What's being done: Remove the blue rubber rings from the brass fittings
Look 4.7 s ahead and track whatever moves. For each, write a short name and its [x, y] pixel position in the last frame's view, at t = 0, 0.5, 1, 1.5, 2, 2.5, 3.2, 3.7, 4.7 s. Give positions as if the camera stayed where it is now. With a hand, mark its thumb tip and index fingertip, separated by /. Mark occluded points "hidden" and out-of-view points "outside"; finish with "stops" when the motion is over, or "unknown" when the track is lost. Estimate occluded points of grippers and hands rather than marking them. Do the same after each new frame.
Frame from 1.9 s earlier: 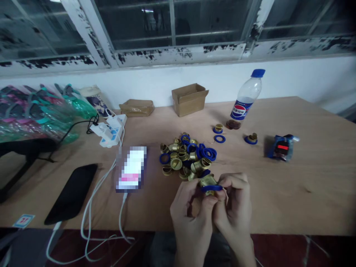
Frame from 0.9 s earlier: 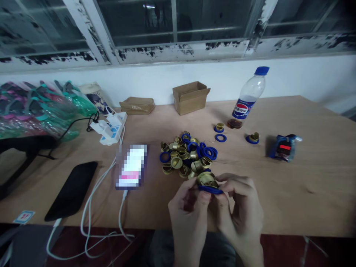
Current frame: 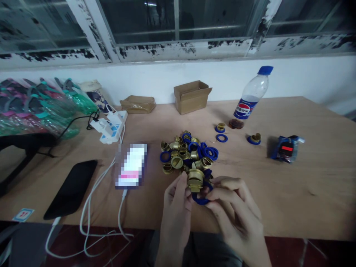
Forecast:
brass fitting: [195, 180] [188, 176] [195, 182] [198, 181] [203, 184] [208, 182] [172, 180] stops
blue rubber ring: [202, 195] [240, 183] [220, 170] stops
brass fitting: [221, 126] [221, 126] [221, 126] [221, 126] [221, 126] [221, 126] [221, 126] [221, 126] [209, 126]
blue rubber ring: [220, 130] [220, 130] [220, 130] [220, 130] [220, 130] [220, 130] [220, 130] [220, 130] [206, 126]
left hand: [185, 174]/[192, 179] [182, 175]/[181, 175] [202, 186]/[188, 172] [193, 192]/[199, 175] [195, 191]/[203, 171] [203, 194]/[208, 172] [176, 181]/[172, 170] [180, 177]/[170, 171] [195, 139]/[197, 139]
right hand: [212, 200]/[207, 200] [249, 185]/[253, 184] [231, 173]/[234, 166] [202, 194]/[199, 193] [209, 187]/[205, 191] [207, 194]/[210, 202] [222, 163]/[218, 162] [232, 133]/[232, 131] [215, 128]/[212, 127]

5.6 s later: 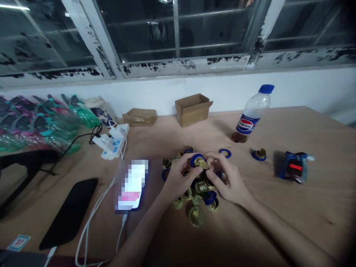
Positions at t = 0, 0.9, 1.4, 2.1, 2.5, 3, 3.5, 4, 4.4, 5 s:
blue rubber ring: [197, 159] [199, 160] [200, 160] [198, 161] [197, 164] [199, 166] [200, 164] [206, 162] stops
left hand: [201, 168]/[202, 157] [203, 172]/[204, 158] [203, 172]/[204, 157] [202, 171]/[203, 161] [203, 173]/[204, 166] [202, 173]/[205, 166] [204, 173]/[203, 162] [206, 174]/[203, 157] [207, 175]/[202, 159] [209, 177]/[201, 161]
right hand: [208, 171]/[204, 157] [206, 166]/[205, 160] [207, 166]/[206, 159] [207, 167]/[203, 160] [207, 167]/[202, 163] [208, 167]/[205, 167] [209, 168]/[207, 167] [214, 166]/[213, 164] stops

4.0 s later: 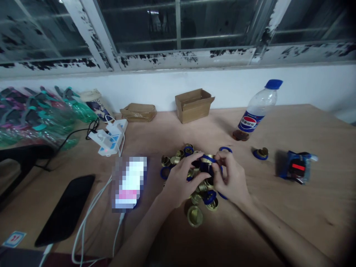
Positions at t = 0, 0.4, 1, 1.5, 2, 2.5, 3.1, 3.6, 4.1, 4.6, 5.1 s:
brass fitting: [207, 159] [207, 161] [207, 161] [206, 163] [203, 160] [203, 160] [202, 161] [201, 161] [203, 158] [199, 158] [191, 154]
blue rubber ring: [207, 161] [208, 160] [207, 161] [206, 160] [203, 157] [203, 157] [202, 160] [201, 162] [202, 167] [200, 168] [204, 171]
left hand: [206, 173]/[203, 155] [207, 174]/[203, 158] [209, 176]/[201, 160] [208, 174]/[198, 160] [206, 171]/[194, 158] [206, 172]/[193, 158] [206, 172]/[193, 159] [206, 172]/[193, 161] [204, 169]/[195, 168] [199, 171]/[193, 170] [194, 156]/[186, 149]
right hand: [215, 165]/[214, 163] [215, 165]/[213, 164] [213, 165]/[212, 163] [215, 166]/[215, 157] [210, 171]/[214, 159] [208, 169]/[212, 161] [208, 169]/[211, 163] [208, 170]/[211, 165] [209, 169]/[211, 167] [207, 169]/[207, 168] [210, 171]/[210, 169]

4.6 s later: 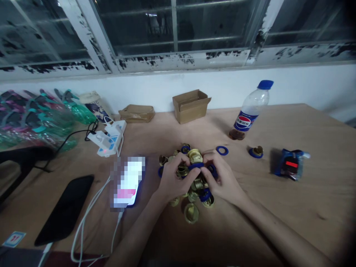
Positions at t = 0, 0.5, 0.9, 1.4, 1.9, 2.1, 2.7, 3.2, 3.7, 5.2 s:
brass fitting: [195, 157] [187, 153] [183, 151] [193, 158] [199, 163] [198, 165] [195, 169] [196, 168] [199, 167] [176, 159]
blue rubber ring: [196, 166] [199, 169] [202, 152] [202, 159] hidden hidden hidden hidden hidden hidden
brass fitting: [258, 150] [258, 150] [258, 150] [258, 150] [258, 150] [258, 150] [258, 150] [258, 150] [258, 150] [239, 147]
left hand: [195, 169]/[189, 169] [189, 155]/[182, 148] [183, 152]/[183, 144] [196, 163]/[192, 149] [193, 168]/[200, 153] [193, 169]/[202, 156] [193, 172]/[201, 163] [191, 173]/[200, 159] [196, 174]/[204, 157] [183, 161]/[180, 155]
right hand: [203, 168]/[202, 166] [205, 169]/[205, 167] [206, 157]/[209, 153] [206, 163]/[204, 159] [202, 171]/[197, 171] [203, 173]/[198, 173] [202, 174]/[201, 177] [200, 174]/[200, 175] [201, 171]/[209, 181] [232, 145]/[229, 143]

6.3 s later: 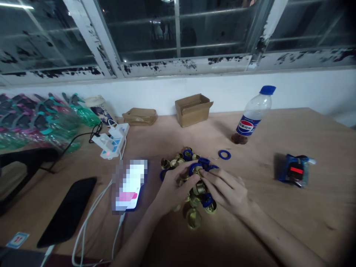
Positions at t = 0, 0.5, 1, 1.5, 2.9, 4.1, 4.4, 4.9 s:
left hand: [196, 176]/[199, 162] [197, 176]/[196, 161] [198, 178]/[198, 163] [199, 179]/[202, 168] [195, 177]/[195, 169] [189, 167]/[187, 168] [190, 167]/[188, 169] [193, 169]/[188, 171]
right hand: [207, 179]/[199, 174] [212, 162]/[218, 173] [209, 167]/[209, 173] [204, 173]/[202, 168] [205, 174]/[202, 173] [198, 177]/[203, 173] [201, 176]/[203, 173] [203, 178]/[204, 177]

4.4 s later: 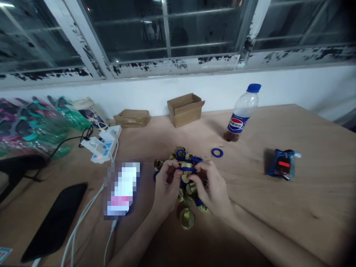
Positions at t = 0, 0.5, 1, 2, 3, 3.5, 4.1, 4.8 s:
brass fitting: [187, 171] [188, 173] [188, 167] [188, 167] [188, 168] [188, 167] [189, 165] [179, 163]
blue rubber ring: [187, 169] [189, 172] [188, 165] [188, 168] [188, 170] [188, 170] [191, 171] [188, 183]
left hand: [181, 167]/[180, 169] [184, 169]/[180, 171] [192, 176]/[181, 167] [190, 175]/[181, 171] [187, 175]/[182, 170] [189, 174]/[181, 170] [186, 172]/[181, 171] [183, 169]/[170, 157]
right hand: [193, 175]/[195, 172] [196, 177]/[196, 176] [196, 172]/[197, 171] [196, 175]/[196, 170] [194, 176]/[198, 176] [196, 176]/[198, 176] [197, 173]/[199, 174] [198, 180]/[195, 178]

